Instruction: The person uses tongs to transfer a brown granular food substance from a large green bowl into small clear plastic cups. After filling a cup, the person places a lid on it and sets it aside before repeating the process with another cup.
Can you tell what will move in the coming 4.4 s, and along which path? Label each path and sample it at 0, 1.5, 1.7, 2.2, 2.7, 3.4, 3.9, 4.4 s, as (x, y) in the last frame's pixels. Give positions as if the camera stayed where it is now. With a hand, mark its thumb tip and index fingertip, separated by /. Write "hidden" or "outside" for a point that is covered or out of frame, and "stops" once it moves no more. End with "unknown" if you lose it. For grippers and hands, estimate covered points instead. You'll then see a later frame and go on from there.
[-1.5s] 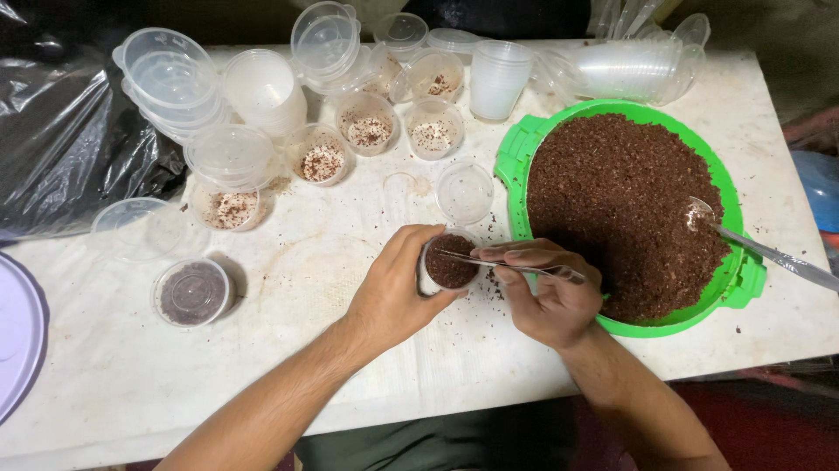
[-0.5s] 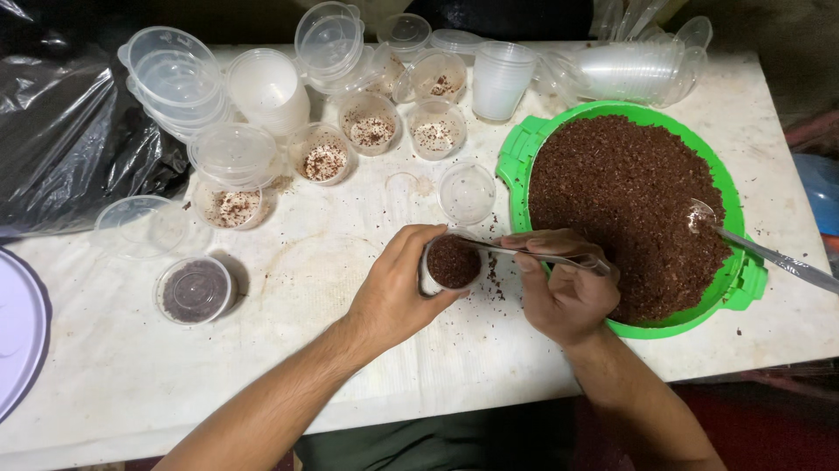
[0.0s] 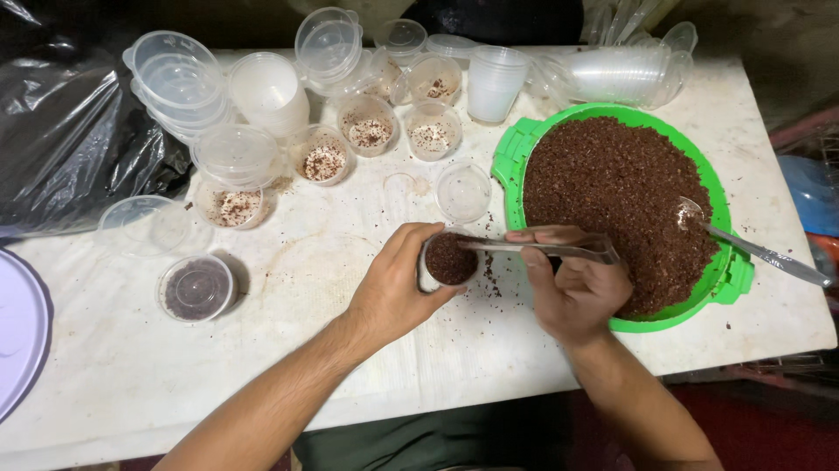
metal tongs: (535, 249) (499, 295) (502, 296) (626, 285) (632, 274) (656, 262) (629, 271) (638, 281)
left hand: (454, 285)/(440, 227) (466, 288)/(443, 226) (467, 287)/(444, 227) (508, 301)/(488, 241) (580, 294)/(572, 291) (576, 291)/(562, 296) stops
right hand: (526, 249)/(536, 242) (513, 317)/(507, 293) (518, 315)/(512, 290) (646, 314)/(644, 286) (653, 300)/(642, 279) (676, 286)/(671, 253) (648, 291)/(636, 272) (649, 296)/(651, 283)

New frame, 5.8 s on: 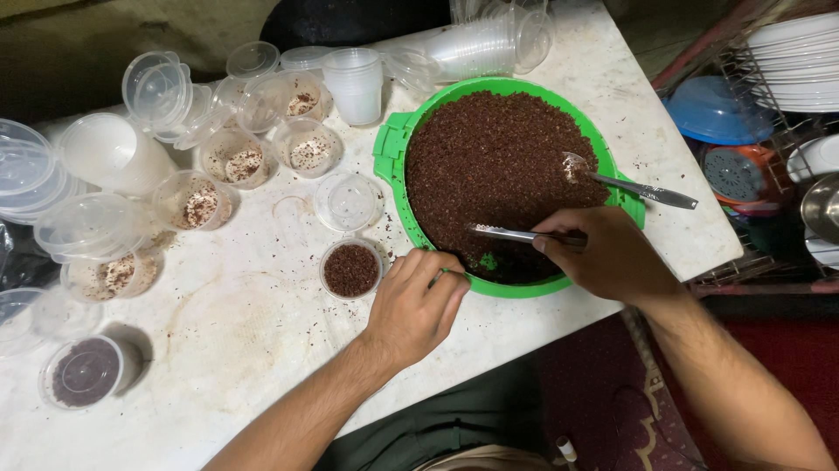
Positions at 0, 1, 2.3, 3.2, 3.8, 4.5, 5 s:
metal tongs: (524, 235) (535, 229) (460, 238) (377, 271) (396, 284) (391, 289) (389, 289)
left hand: (465, 281)/(457, 288) (421, 220)/(437, 206) (305, 224)/(355, 186) (351, 305)/(321, 239) (355, 300)/(323, 241) stops
right hand: (539, 245)/(532, 233) (562, 237)/(551, 231) (469, 244)/(467, 252) (395, 272)/(403, 269) (406, 302)/(395, 281) (395, 302)/(390, 282) (394, 305)/(385, 282)

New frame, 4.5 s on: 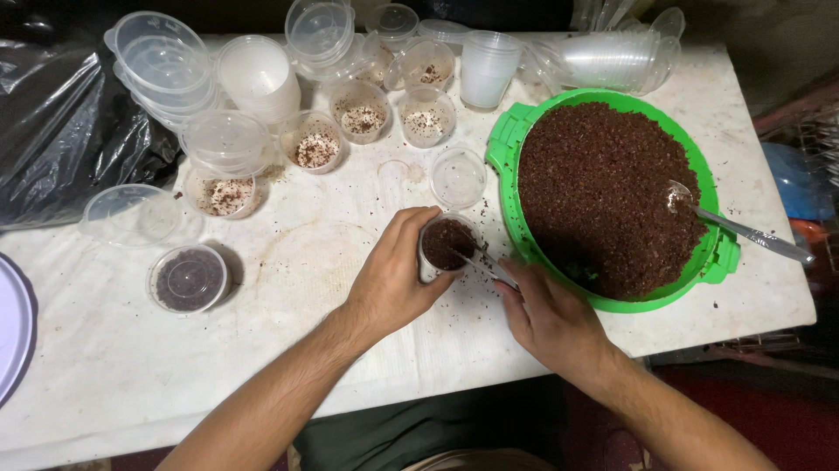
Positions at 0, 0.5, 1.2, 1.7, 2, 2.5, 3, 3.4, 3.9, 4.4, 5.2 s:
metal tongs: (496, 270) (500, 269) (533, 254) (544, 217) (544, 186) (518, 230) (520, 231) (510, 238) (514, 235) (520, 224) (530, 224)
right hand: (496, 283)/(498, 263) (500, 286)/(499, 260) (554, 270)/(553, 247) (536, 217)/(538, 207) (535, 184)/(541, 174) (500, 228)/(507, 226) (505, 231)/(505, 226) (492, 241)/(492, 236) (496, 237)/(498, 231) (506, 224)/(509, 218) (514, 222)/(517, 218)

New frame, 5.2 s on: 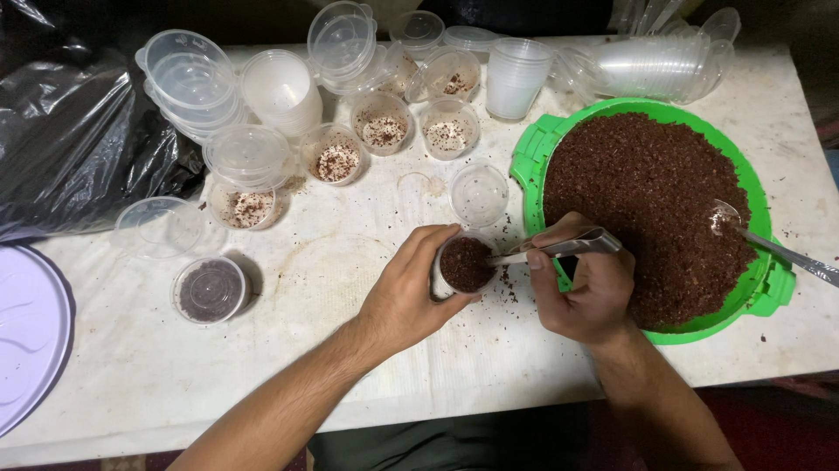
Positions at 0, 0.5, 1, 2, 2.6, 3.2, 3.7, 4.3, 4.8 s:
metal tongs: (553, 251) (546, 258) (541, 259) (523, 261) (520, 271) (517, 274) (550, 259) (546, 258) (553, 252)
right hand: (536, 249)/(540, 244) (525, 254)/(526, 250) (525, 258)/(527, 255) (508, 262)/(507, 258) (499, 273)/(502, 267) (495, 276)/(496, 270) (528, 260)/(534, 254) (525, 256)/(522, 252) (533, 249)/(532, 245)

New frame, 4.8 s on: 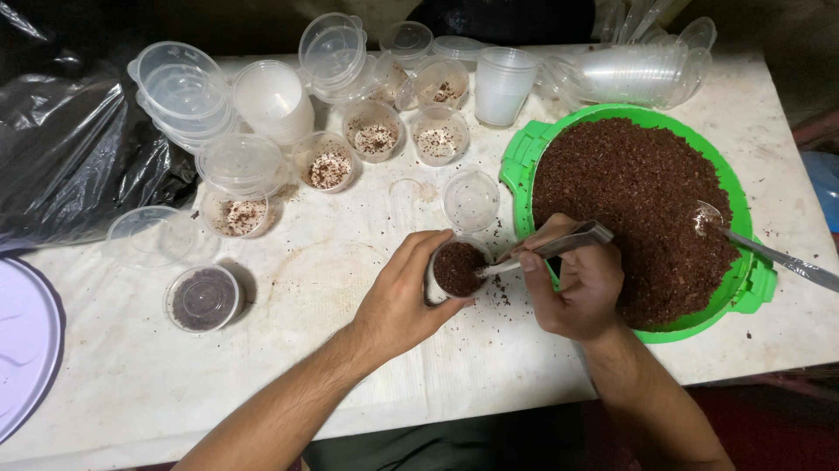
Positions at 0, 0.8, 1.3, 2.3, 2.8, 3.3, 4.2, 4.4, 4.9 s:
metal tongs: (543, 253) (548, 243) (540, 250) (531, 260) (541, 262) (522, 263) (521, 267) (523, 265) (516, 260)
right hand: (524, 250)/(522, 246) (531, 240)/(534, 237) (523, 247)/(527, 245) (512, 257)/(511, 257) (525, 260)/(529, 253) (504, 261)/(503, 256) (502, 260)/(501, 261) (503, 262)/(503, 259) (498, 259)/(497, 253)

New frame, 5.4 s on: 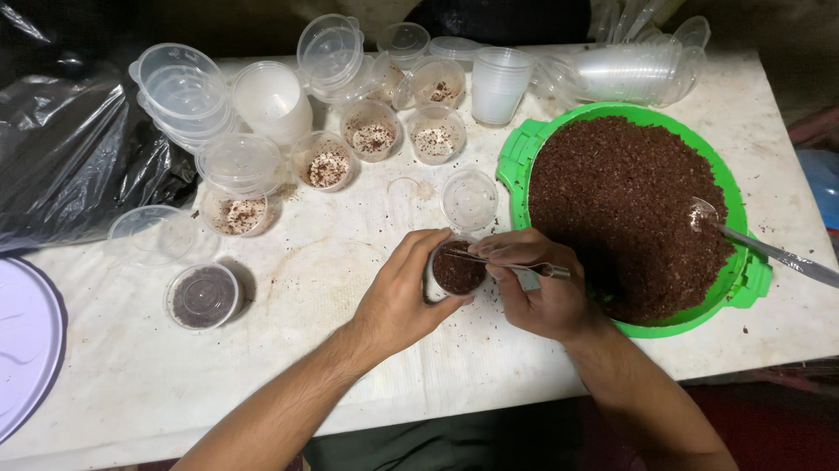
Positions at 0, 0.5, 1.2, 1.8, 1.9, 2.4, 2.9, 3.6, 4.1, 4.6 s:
metal tongs: (509, 262) (576, 272) (689, 290) (639, 299) (634, 298) (620, 290) (619, 284) (646, 274) (669, 275) (580, 273)
left hand: (463, 296)/(446, 232) (464, 298)/(447, 232) (564, 317)/(557, 298) (585, 312)/(575, 318) (585, 312)/(576, 318) (585, 310)/(575, 318) (587, 310)/(577, 318) (570, 252)/(584, 239) (556, 213)/(613, 203) (425, 210)/(484, 191)
right hand: (485, 261)/(487, 252) (576, 276)/(586, 266) (681, 293)/(704, 296) (666, 323)/(666, 306) (657, 327)/(655, 308) (636, 313)/(637, 300) (632, 296)/(626, 285) (675, 291)/(663, 282) (709, 295)/(696, 299) (616, 289)/(602, 297)

